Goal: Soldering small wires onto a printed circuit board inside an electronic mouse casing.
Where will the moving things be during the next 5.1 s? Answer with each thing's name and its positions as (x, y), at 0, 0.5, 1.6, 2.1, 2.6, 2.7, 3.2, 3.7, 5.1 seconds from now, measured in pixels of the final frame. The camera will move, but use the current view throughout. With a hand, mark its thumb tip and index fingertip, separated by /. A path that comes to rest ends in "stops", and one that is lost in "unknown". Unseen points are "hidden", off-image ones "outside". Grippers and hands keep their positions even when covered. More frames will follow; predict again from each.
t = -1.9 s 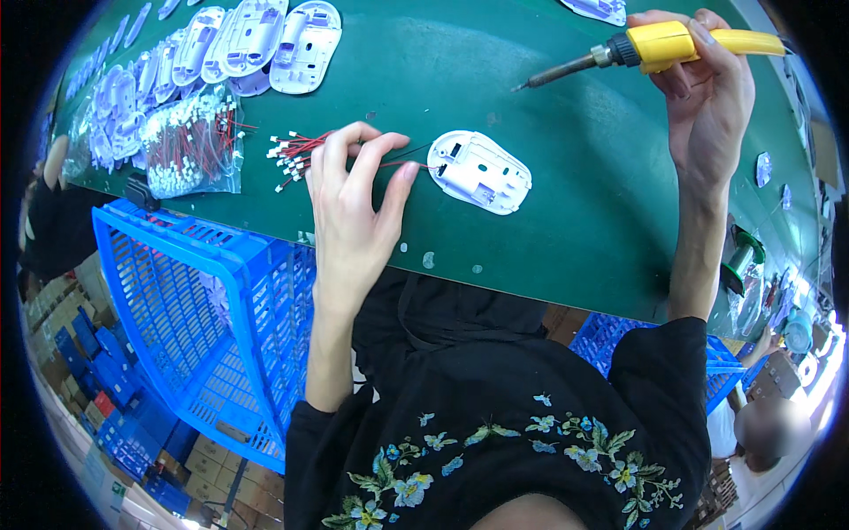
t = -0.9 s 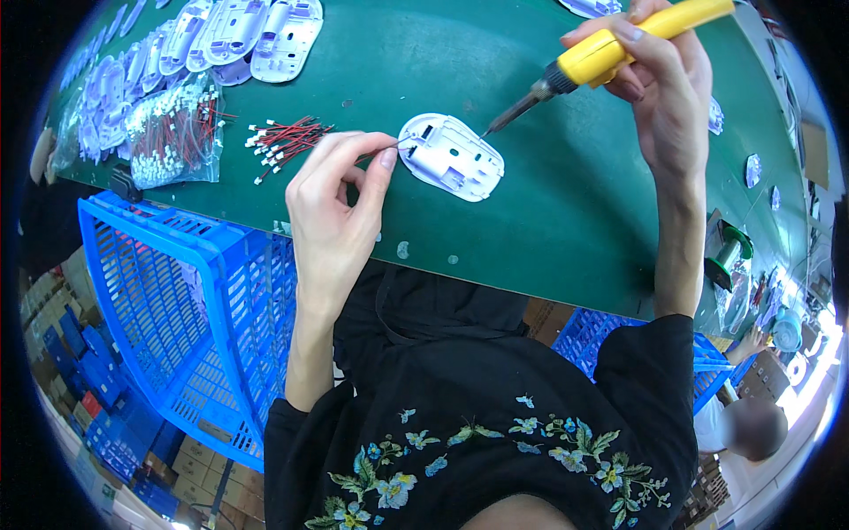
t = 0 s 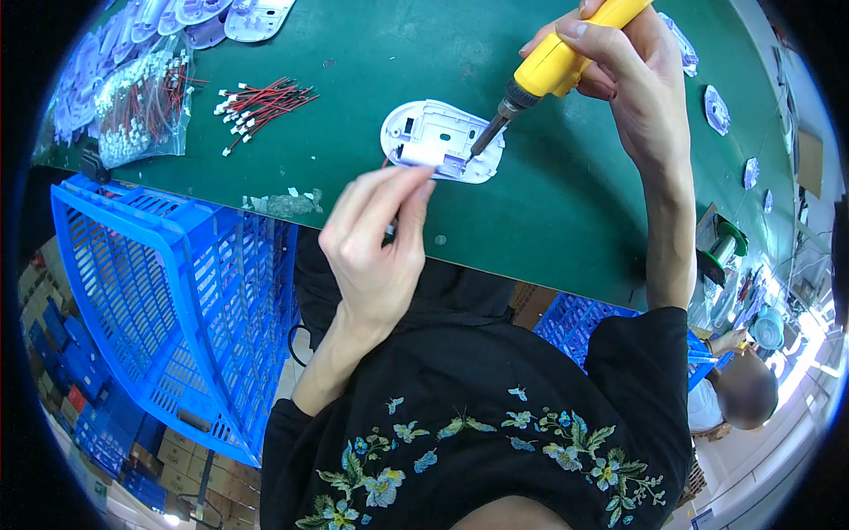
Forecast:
red and black wire with connector: (387, 164) (387, 156) (392, 157) (394, 155) (395, 156) (397, 158) (399, 158) (401, 160) (406, 162)
left hand: (421, 185)/(422, 167) (430, 186)/(436, 163) (445, 177)/(446, 164) (445, 176)/(445, 162) (448, 175)/(449, 159) (448, 179)/(451, 163) (449, 181)/(450, 165) (455, 181)/(455, 166) (460, 175)/(458, 162)
right hand: (561, 26)/(584, 7) (557, 17)/(579, 2) (546, 18)/(573, 8) (551, 17)/(579, 6) (556, 24)/(588, 4) (559, 21)/(590, 4) (565, 17)/(586, 4) (571, 17)/(586, 3) (573, 17)/(593, 4)

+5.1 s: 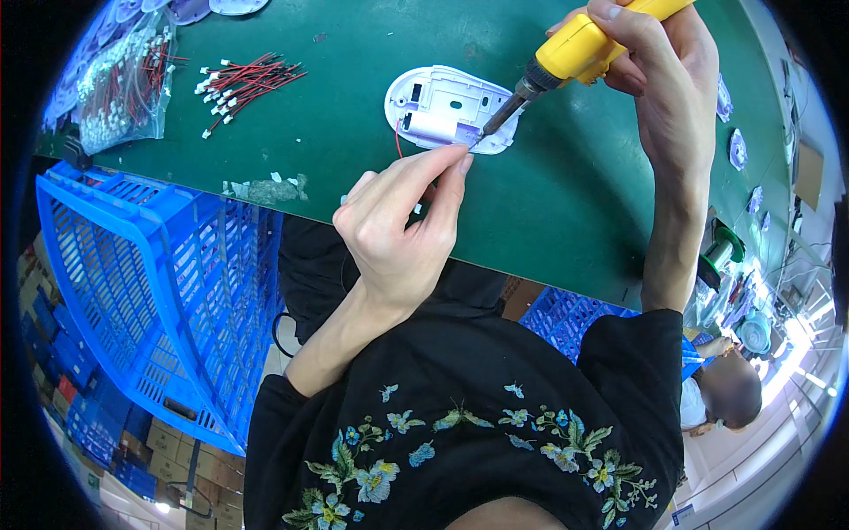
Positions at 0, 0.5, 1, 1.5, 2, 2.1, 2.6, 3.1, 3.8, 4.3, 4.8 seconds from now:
yellow soldering iron: (569, 49) (600, 36) (612, 31) (739, 29) hidden hidden hidden hidden (723, 24) (582, 34) (530, 33)
white mouse casing: (451, 110) (451, 110) (451, 110) (455, 102) (107, 271) (133, 263) hidden hidden hidden hidden hidden
white mouse casing: hidden hidden hidden hidden outside outside outside (501, 86) (461, 100) stops
red and black wire with connector: (399, 147) (401, 147) (403, 145) (453, 148) hidden hidden hidden hidden hidden hidden hidden
red and black wire with connector: hidden hidden hidden hidden hidden hidden hidden hidden (217, 51) (410, 135) (405, 131)
left hand: (457, 163)/(457, 149) (460, 163)/(458, 149) (464, 162)/(461, 144) (422, 144)/(437, 107) (114, 281)/(103, 278) (131, 272)/(123, 268) outside (456, 111)/(481, 84) (211, 62)/(205, 53) (405, 147)/(397, 134) (400, 144)/(396, 135)
right hand: (596, 5)/outside outside outside unknown

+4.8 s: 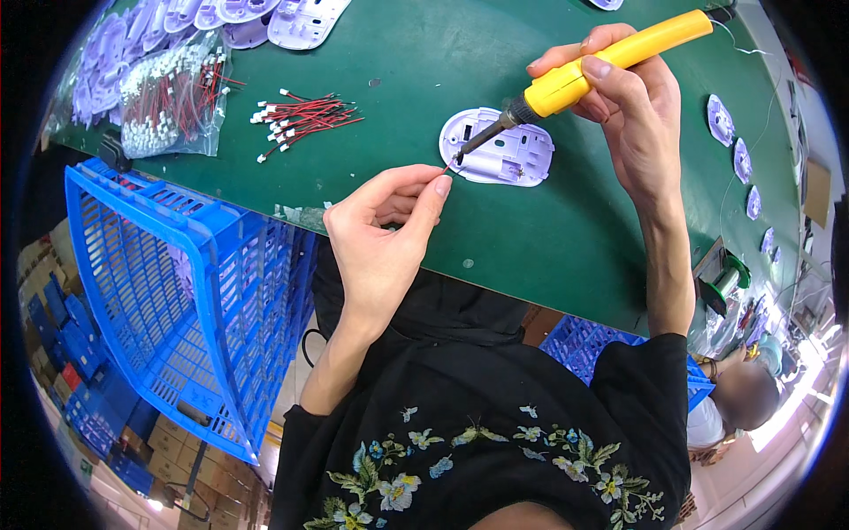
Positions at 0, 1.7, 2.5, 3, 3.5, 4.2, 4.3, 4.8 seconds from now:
yellow soldering iron: (557, 89) (565, 93) (566, 93) (565, 92) (566, 90) (675, 89) (673, 96) (617, 108)
red and black wire with connector: (446, 171) (452, 170) (453, 170) (453, 168) (452, 167) (443, 191) (437, 191) (447, 171)
left hand: (441, 183)/(437, 174) (445, 183)/(442, 174) (447, 184)/(443, 176) (445, 183)/(441, 175) (443, 183)/(439, 175) (452, 195)/(443, 168) (447, 192)/(444, 173) (488, 200)/(495, 180)
right hand: (597, 58)/(582, 43) (600, 61)/(586, 36) (602, 61)/(583, 37) (599, 60)/(583, 40) (600, 59)/(587, 35) (708, 67)/(694, 18) (708, 80)/(700, 32) (655, 78)/(667, 43)

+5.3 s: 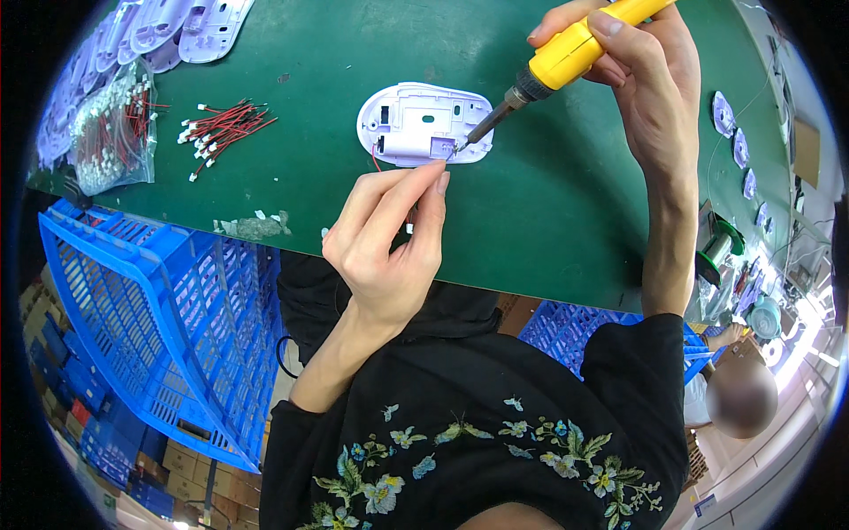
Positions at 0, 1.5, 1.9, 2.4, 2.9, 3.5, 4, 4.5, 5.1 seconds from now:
yellow soldering iron: (562, 57) (558, 61) (575, 52) (726, 44) hidden hidden hidden hidden (726, 25)
white mouse casing: (424, 125) (424, 125) (424, 125) (430, 122) (106, 323) hidden hidden hidden hidden
white mouse casing: hidden hidden hidden hidden (682, 25) (682, 25) (683, 28) (538, 93) (433, 113)

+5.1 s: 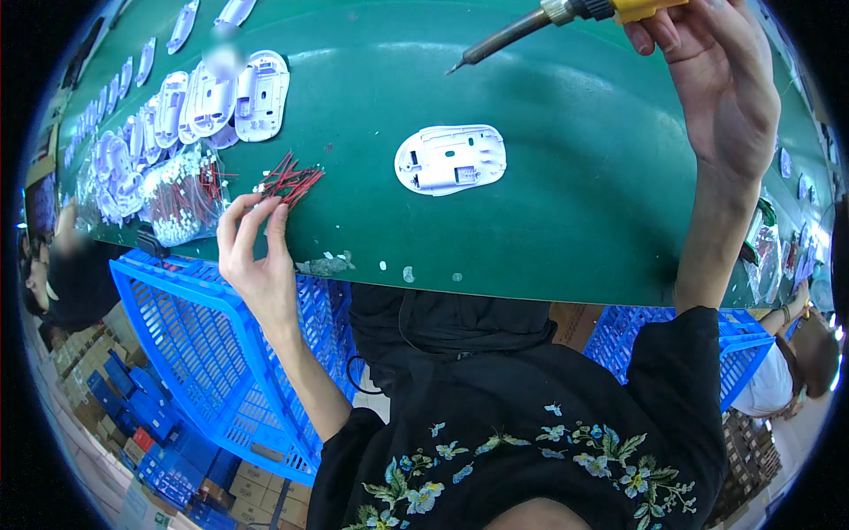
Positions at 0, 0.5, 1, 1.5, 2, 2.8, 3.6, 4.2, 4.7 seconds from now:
yellow soldering iron: (637, 5) (593, 17) (520, 34) (524, 28) (499, 52) (508, 75) (499, 83) stops
red and black wire with connector: (272, 196) (240, 207) (288, 213) (264, 195) (334, 225) (420, 194) (425, 189) stops
left hand: (280, 208)/(272, 202) (248, 212)/(245, 205) (263, 190)/(263, 182) (271, 207)/(263, 185) (318, 234)/(327, 221) (416, 205)/(419, 205) (425, 202)/(424, 204) stops
right hand: outside outside outside outside outside (531, 29)/(513, 15) (521, 34)/(500, 20) stops

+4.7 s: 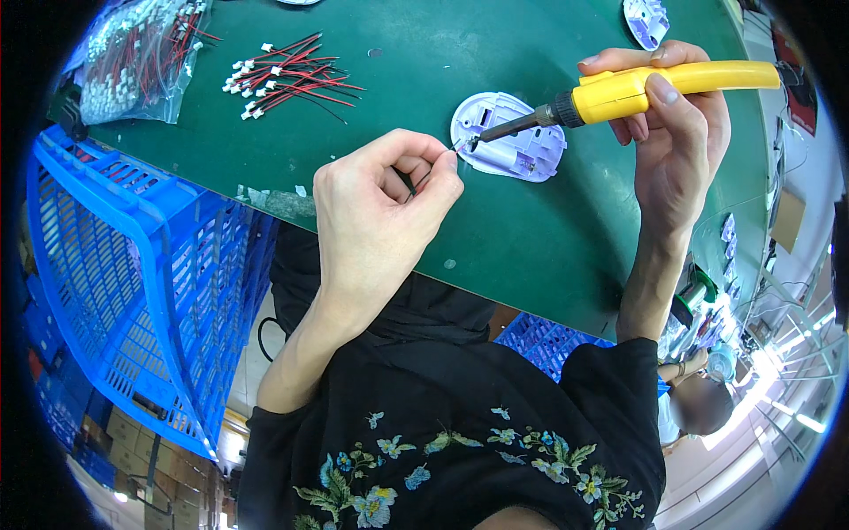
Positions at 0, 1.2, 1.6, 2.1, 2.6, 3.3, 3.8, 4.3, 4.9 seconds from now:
yellow soldering iron: (606, 97) (677, 109) (659, 127) (630, 125) (636, 127) (643, 132) (639, 133) (639, 132) (710, 120)
red and black wire with connector: (452, 150) (454, 149) (463, 154) (458, 214) (461, 217) stops
left hand: (444, 163)/(442, 160) (443, 161)/(437, 158) (463, 169)/(466, 151) (490, 186)/(495, 175) stops
right hand: (662, 83)/(649, 50) (724, 106)/(706, 67) (702, 120)/(689, 94) (664, 109)/(666, 87) (673, 112)/(674, 90) (677, 119)/(682, 96) (671, 116)/(678, 95) (676, 116)/(681, 96) (744, 132)/(743, 95)

